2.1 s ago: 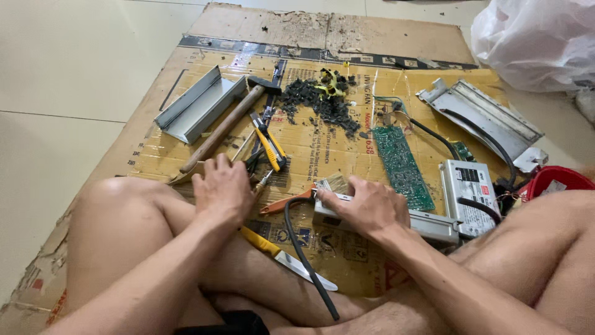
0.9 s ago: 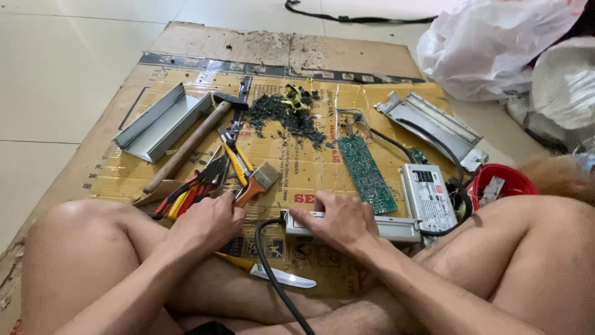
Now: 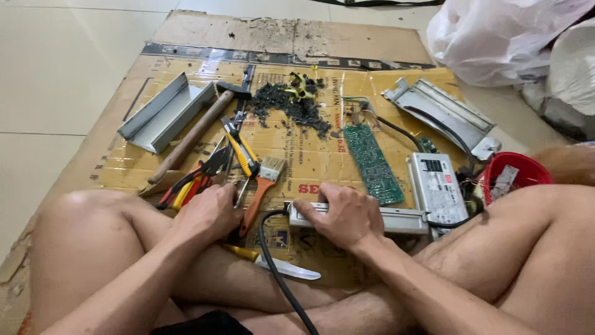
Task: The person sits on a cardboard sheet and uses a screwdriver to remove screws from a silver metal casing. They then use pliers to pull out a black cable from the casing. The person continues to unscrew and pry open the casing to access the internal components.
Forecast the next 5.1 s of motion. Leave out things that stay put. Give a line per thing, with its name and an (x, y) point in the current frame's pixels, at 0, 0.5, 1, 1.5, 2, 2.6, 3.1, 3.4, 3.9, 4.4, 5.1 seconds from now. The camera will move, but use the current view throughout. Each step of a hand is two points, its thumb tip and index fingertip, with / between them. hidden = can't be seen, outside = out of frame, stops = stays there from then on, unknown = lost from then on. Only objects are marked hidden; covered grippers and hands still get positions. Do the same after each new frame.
screwdriver with steel shaft: (238, 196) (233, 196) (249, 205) (280, 215) (280, 217) (277, 223) (284, 217) (285, 217) (285, 215) (292, 216) (291, 219)
left hand: (243, 213)/(231, 207) (242, 204)/(229, 202) (260, 200)/(260, 203) (268, 221)/(273, 230) (273, 231)/(274, 232) (276, 227)/(266, 242) (286, 212)/(288, 253) (272, 227)/(270, 235) (288, 216)/(287, 239) (292, 214)/(299, 246) (295, 219)/(284, 238)
right hand: (295, 203)/(322, 209) (288, 204)/(318, 212) (301, 211)/(331, 217) (304, 229)/(323, 205) (294, 233)/(321, 216) (292, 230)/(324, 214) (293, 227)/(322, 210) (293, 231)/(323, 212) (294, 226)/(317, 206) (296, 226)/(322, 207) (296, 224)/(324, 210)

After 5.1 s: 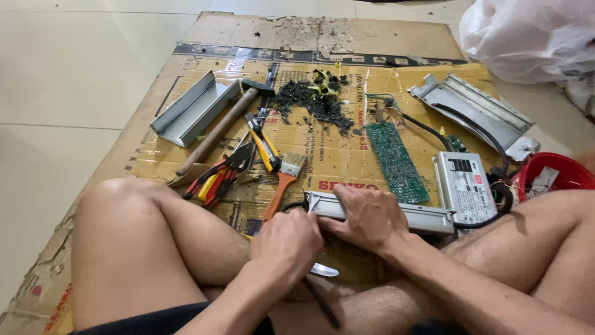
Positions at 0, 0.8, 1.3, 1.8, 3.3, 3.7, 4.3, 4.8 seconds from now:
screwdriver with steel shaft: (311, 209) (307, 221) (311, 213) (312, 211) (320, 201) (315, 208) (321, 204) (327, 196)
left hand: (314, 212)/(302, 231) (313, 228)/(298, 243) (318, 224)/(307, 243) (321, 223)/(304, 236) (334, 207)/(320, 235) (322, 210)/(307, 232) (329, 203)/(325, 245) (327, 199)/(332, 224)
right hand: (315, 217)/(344, 205) (312, 230)/(346, 205) (311, 224)/(333, 190) (319, 217)/(343, 198) (330, 216)/(343, 198) (330, 216)/(341, 199) (330, 206)/(346, 198) (330, 206)/(345, 197)

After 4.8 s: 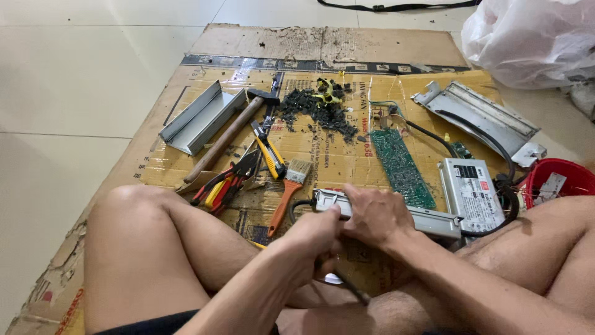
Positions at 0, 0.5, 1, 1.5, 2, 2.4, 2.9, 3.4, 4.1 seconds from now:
silver metal casing with black cables: (388, 215) (389, 214) (390, 216) (388, 216) (393, 214) (354, 208) stops
screwdriver with steel shaft: (335, 203) (338, 201) (341, 205) (339, 213) (348, 207) (316, 219) (305, 206) stops
left hand: (335, 205)/(339, 231) (339, 202)/(339, 223) (343, 205)/(341, 229) (346, 218)/(349, 247) (348, 211)/(357, 240) (317, 229)/(305, 243) (301, 222)/(301, 229) (309, 209)/(297, 236) (307, 209)/(294, 229)
right hand: (338, 212)/(352, 204) (338, 218)/(356, 204) (341, 222)/(354, 206) (353, 214)/(354, 206) (349, 222)/(356, 200) (328, 221)/(349, 202) (325, 220)/(339, 198) (324, 220)/(345, 202) (321, 218)/(340, 197)

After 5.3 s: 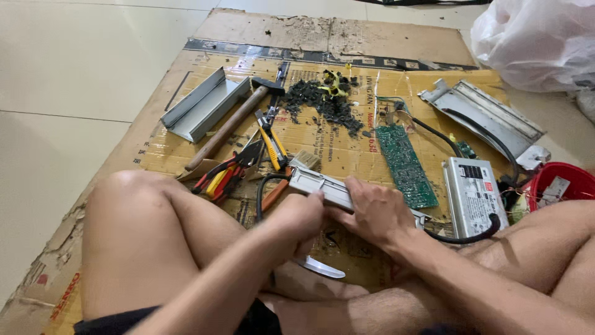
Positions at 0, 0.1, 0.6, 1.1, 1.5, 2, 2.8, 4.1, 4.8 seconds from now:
silver metal casing with black cables: (356, 200) (358, 202) (357, 199) (359, 198) (358, 199) (379, 210) (379, 208) (381, 208) (373, 205)
screwdriver with steel shaft: (319, 190) (321, 190) (323, 188) (326, 186) (318, 194) (313, 206) (337, 202) (342, 206) (338, 209)
left hand: (318, 193)/(321, 225) (318, 194)/(325, 215) (320, 190)/(338, 218) (323, 192)/(329, 212) (325, 201)/(308, 226) (316, 211)/(299, 229) (340, 206)/(330, 234) (348, 211)/(333, 236) (359, 213)/(344, 257)
right hand: (331, 214)/(352, 198) (330, 214)/(352, 197) (330, 212)/(354, 196) (332, 212)/(355, 195) (335, 214)/(354, 199) (342, 227)/(356, 195) (343, 220)/(361, 199) (347, 218)/(366, 198) (346, 217)/(360, 196)

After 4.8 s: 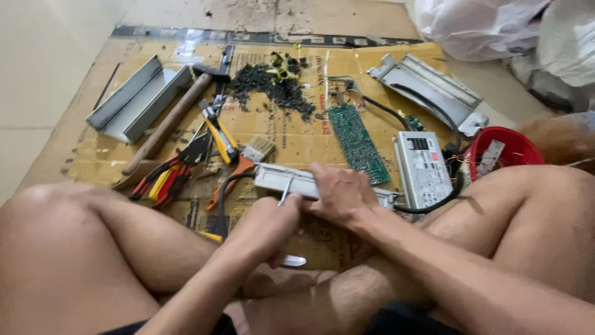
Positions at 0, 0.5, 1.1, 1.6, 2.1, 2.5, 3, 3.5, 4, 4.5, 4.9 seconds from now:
screwdriver with steel shaft: (283, 198) (285, 185) (282, 190) (284, 180) (281, 192) (285, 189) (286, 180) (288, 192) (280, 191) (288, 178) (272, 193)
left hand: (303, 199)/(294, 246) (284, 197)/(288, 218) (284, 194)/(285, 220) (288, 180)/(277, 202) (283, 195)/(281, 224) (287, 192)/(284, 216) (296, 189)/(293, 210) (297, 195)/(287, 222) (284, 196)/(278, 216) (297, 181)/(293, 210) (273, 201)/(263, 219)
right hand: (300, 204)/(312, 181) (301, 200)/(317, 181) (305, 199)/(317, 180) (298, 209)/(313, 190) (299, 204)/(315, 182) (297, 203)/(313, 178) (309, 202)/(315, 181) (302, 204)/(316, 184) (295, 206)/(314, 180) (297, 190)/(305, 174) (297, 203)/(316, 177)

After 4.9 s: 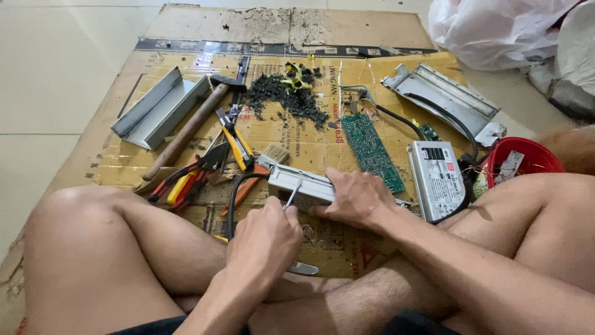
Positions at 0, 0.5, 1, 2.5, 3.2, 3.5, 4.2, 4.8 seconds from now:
screwdriver with steel shaft: (289, 201) (290, 196) (295, 193) (297, 187) (296, 196) (297, 196) (305, 188) (296, 182)
left hand: (290, 209)/(280, 227) (292, 204)/(280, 227) (299, 199)/(286, 226) (298, 199)/(283, 213) (293, 205)/(284, 225) (302, 201)/(291, 227) (303, 193)/(311, 226) (285, 172)/(269, 197)
right hand: (312, 211)/(330, 185) (310, 211)/(333, 192) (312, 213)/(331, 193) (307, 210)/(327, 190) (319, 217)/(328, 191) (320, 215)/(332, 192) (321, 212)/(337, 192) (319, 212)/(339, 193)

